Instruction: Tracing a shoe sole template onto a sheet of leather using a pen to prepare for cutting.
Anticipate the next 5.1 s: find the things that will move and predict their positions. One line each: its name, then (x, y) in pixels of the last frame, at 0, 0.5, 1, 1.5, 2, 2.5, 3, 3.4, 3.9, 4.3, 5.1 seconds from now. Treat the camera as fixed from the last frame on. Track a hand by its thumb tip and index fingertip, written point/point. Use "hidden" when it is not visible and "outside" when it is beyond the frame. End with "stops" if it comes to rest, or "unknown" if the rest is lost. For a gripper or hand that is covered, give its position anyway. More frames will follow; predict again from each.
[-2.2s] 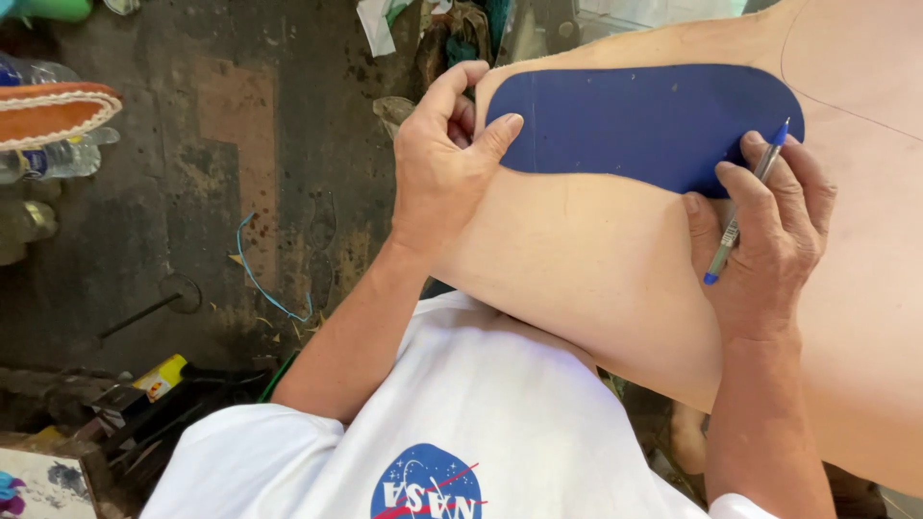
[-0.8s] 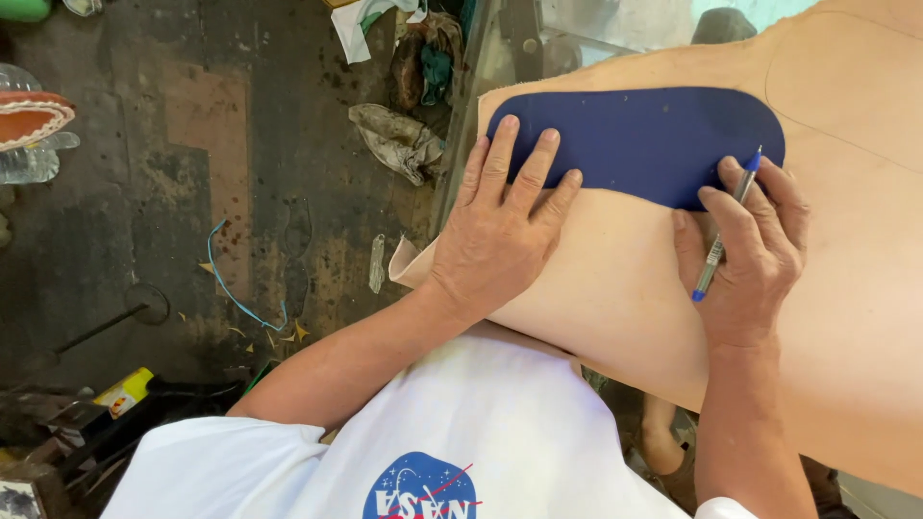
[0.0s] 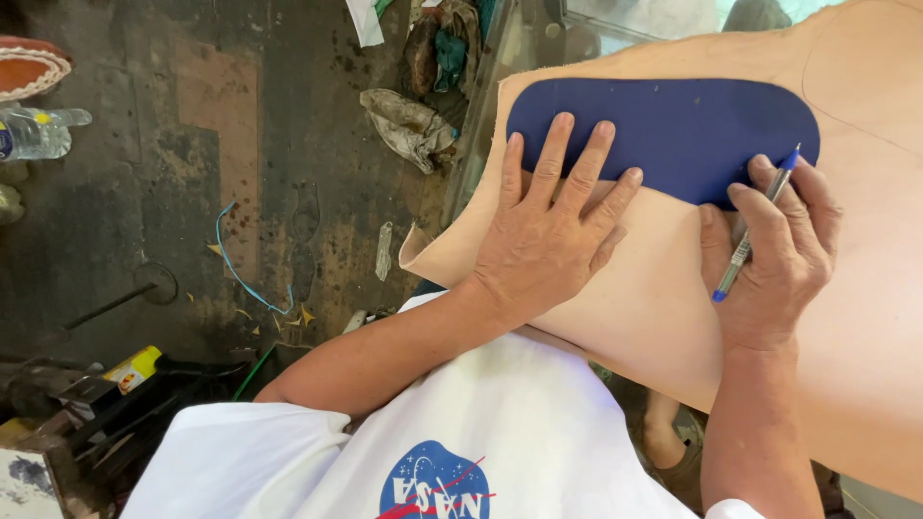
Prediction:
ballpoint pen with blue ends: (757, 222) (756, 223) (758, 224) (760, 225) (759, 224) (759, 225) (759, 225) (758, 225) (771, 221) (921, 221) outside
left hand: (625, 226)/(639, 173) (629, 226)/(644, 170) (630, 222)/(642, 172) (629, 223)/(644, 172) (627, 223)/(645, 172) (626, 222)/(647, 173) (628, 224)/(646, 173) (626, 223)/(645, 174) (642, 194)/(699, 157) (641, 210)/(710, 162) (644, 213)/(715, 158)
right hand: (711, 205)/(734, 194) (714, 200)/(736, 194) (715, 200)/(739, 196) (714, 203)/(738, 195) (713, 202)/(738, 194) (713, 203)/(739, 196) (715, 201)/(739, 194) (715, 202)/(737, 196) (773, 203)/(750, 187) (902, 187)/(890, 161) (893, 150)/(872, 154)

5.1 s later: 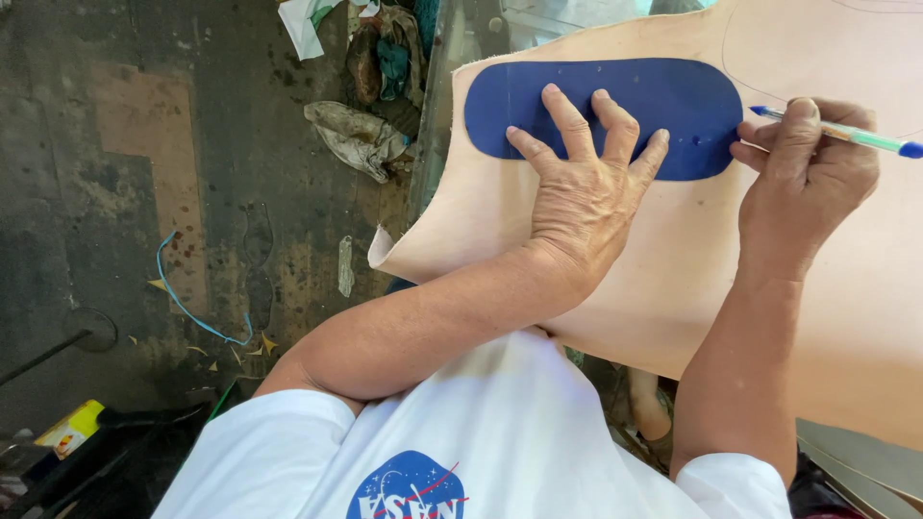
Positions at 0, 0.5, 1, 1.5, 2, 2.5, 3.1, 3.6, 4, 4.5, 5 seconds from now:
dark blue shoe sole template: (603, 114) (603, 115) (598, 107) (604, 108) (600, 112) (601, 113) (598, 112) (602, 108) (600, 107) (602, 108) (620, 97)
ballpoint pen with blue ends: (836, 130) (827, 110) (680, 44) (544, 45) (519, 77) (516, 95) (536, 114) (841, 92) (817, 93) (785, 182) (696, 174)
left hand: (603, 186)/(660, 128) (608, 185)/(661, 129) (630, 171)/(654, 111) (614, 184)/(615, 136) (550, 157)/(607, 114) (539, 145)/(578, 118) (532, 142)/(546, 131) (609, 171)/(669, 134) (607, 175)/(694, 141) (606, 180)/(678, 133) (662, 148)/(629, 125)
right hand: (809, 105)/(792, 112) (791, 85)/(747, 120) (638, 36)/(629, 53) (502, 45)/(508, 84) (468, 80)/(489, 117) (465, 95)/(495, 147) (511, 123)/(529, 157) (802, 68)/(790, 74) (780, 75)/(768, 80) (760, 162)/(742, 176) (664, 162)/(639, 189)

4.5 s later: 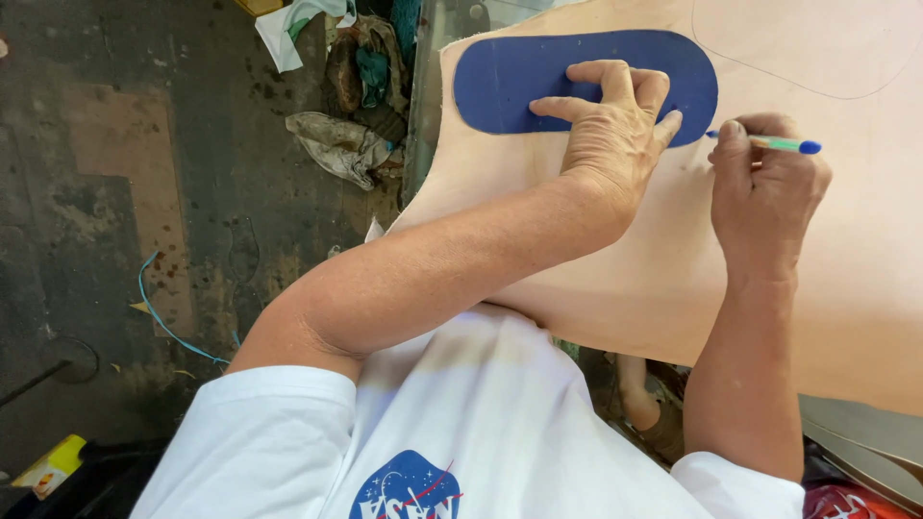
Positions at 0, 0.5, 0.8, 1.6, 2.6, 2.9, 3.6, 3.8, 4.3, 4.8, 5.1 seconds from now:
ballpoint pen with blue ends: (763, 141) (681, 136) (590, 129) (779, 122) (784, 125) (771, 120) (772, 99) (663, 59) (527, 30) stops
left hand: (594, 155)/(659, 105) (644, 123)/(611, 104) (613, 106)/(603, 107) (572, 115)/(619, 129) (572, 122)/(618, 130) (571, 123)/(617, 131) (590, 149)/(630, 111) (595, 153)/(628, 110) (588, 167)/(620, 117) (589, 168)/(618, 125) (590, 169)/(618, 126)
right hand: (738, 124)/(722, 140) (649, 126)/(627, 157) (559, 128)/(543, 152) (737, 103)/(739, 112) (746, 104)/(744, 120) (727, 99)/(725, 119) (756, 82)/(756, 96) (611, 59)/(621, 53) (476, 55)/(478, 58) stops

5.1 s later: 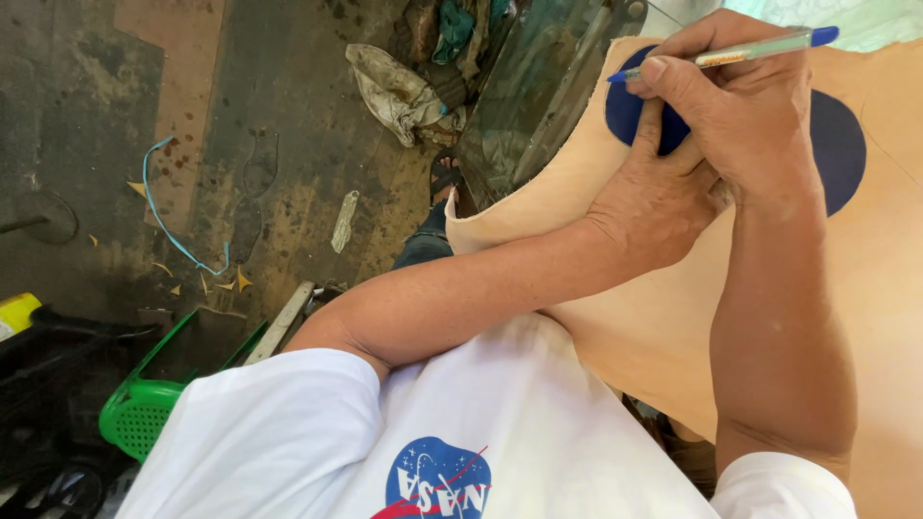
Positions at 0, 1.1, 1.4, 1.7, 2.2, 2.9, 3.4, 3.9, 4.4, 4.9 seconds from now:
ballpoint pen with blue ends: (721, 56) (861, 204) (850, 203) (855, 204) (868, 208) (868, 207) (881, 205) (890, 208) (889, 120) (699, 74)
left hand: (697, 212)/(739, 179) (702, 202)/(754, 156) (701, 197)/(746, 154) (698, 196)/(743, 155) (703, 202)/(747, 158) (694, 200)/(748, 161) (701, 194)/(748, 157) (690, 187)/(734, 141) (696, 217)/(742, 149) (687, 202)/(724, 142)
right hand: (649, 65)/(654, 65) (817, 166)/(875, 163) (805, 169)/(864, 164) (801, 170)/(865, 164) (817, 176)/(879, 165) (817, 175)/(879, 167) (847, 194)/(894, 165) (848, 199)/(896, 171) (839, 91)/(833, 84) (653, 70)/(655, 79)

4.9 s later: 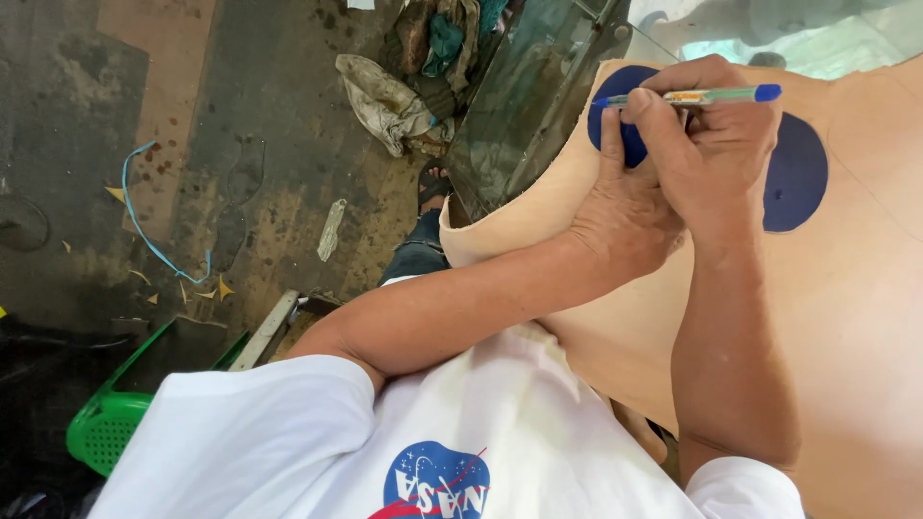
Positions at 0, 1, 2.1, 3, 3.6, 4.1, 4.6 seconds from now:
dark blue shoe sole template: (707, 144) (705, 142) (708, 142) (705, 146) (680, 253) (683, 256) (667, 247)
ballpoint pen with blue ends: (687, 97) (794, 86) (668, 138) (840, 189) (802, 346) (773, 333) (754, 324)
left hand: (673, 215)/(706, 159) (684, 210)/(712, 165) (643, 185)/(693, 170) (670, 197)/(719, 158) (629, 111)/(638, 79) unknown
right hand: (644, 91)/(646, 100) (752, 74)/(753, 83) (638, 138)/(631, 139) (768, 184)/(814, 202) (789, 334)/(772, 319) (777, 338)/(771, 319) (772, 334)/(757, 307)

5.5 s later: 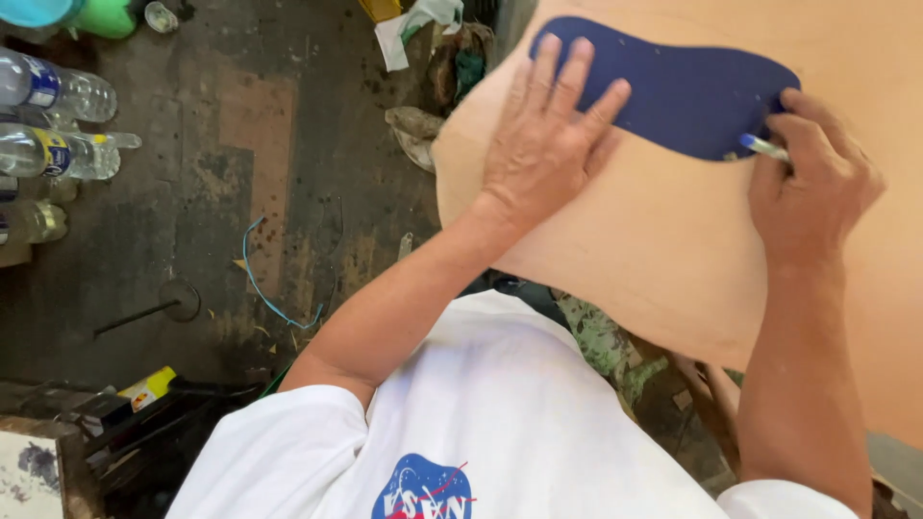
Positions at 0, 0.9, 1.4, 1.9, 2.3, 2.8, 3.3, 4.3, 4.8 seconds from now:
dark blue shoe sole template: (666, 91) (664, 79) (662, 82) (661, 82) (663, 78) (662, 76) (665, 80) (662, 82) (653, 78)
ballpoint pen with blue ends: (772, 150) (760, 152) (756, 159) (754, 157) (757, 160) (757, 158) (757, 168) (763, 158) outside
left hand: (619, 125)/(625, 73) (622, 127)/(638, 74) (621, 128)/(641, 84) (616, 133)/(636, 83) (615, 125)/(638, 82) (618, 122)/(642, 78) (619, 121)/(645, 81) (641, 138)/(655, 92) (652, 136)/(652, 95)
right hand: (787, 150)/(772, 118) (772, 119)/(766, 110) (764, 125)/(761, 115) (763, 119)/(760, 113) (767, 120)/(763, 113) (768, 120)/(765, 111) (773, 131)/(765, 121) (772, 118)/(766, 110) outside/(757, 12)

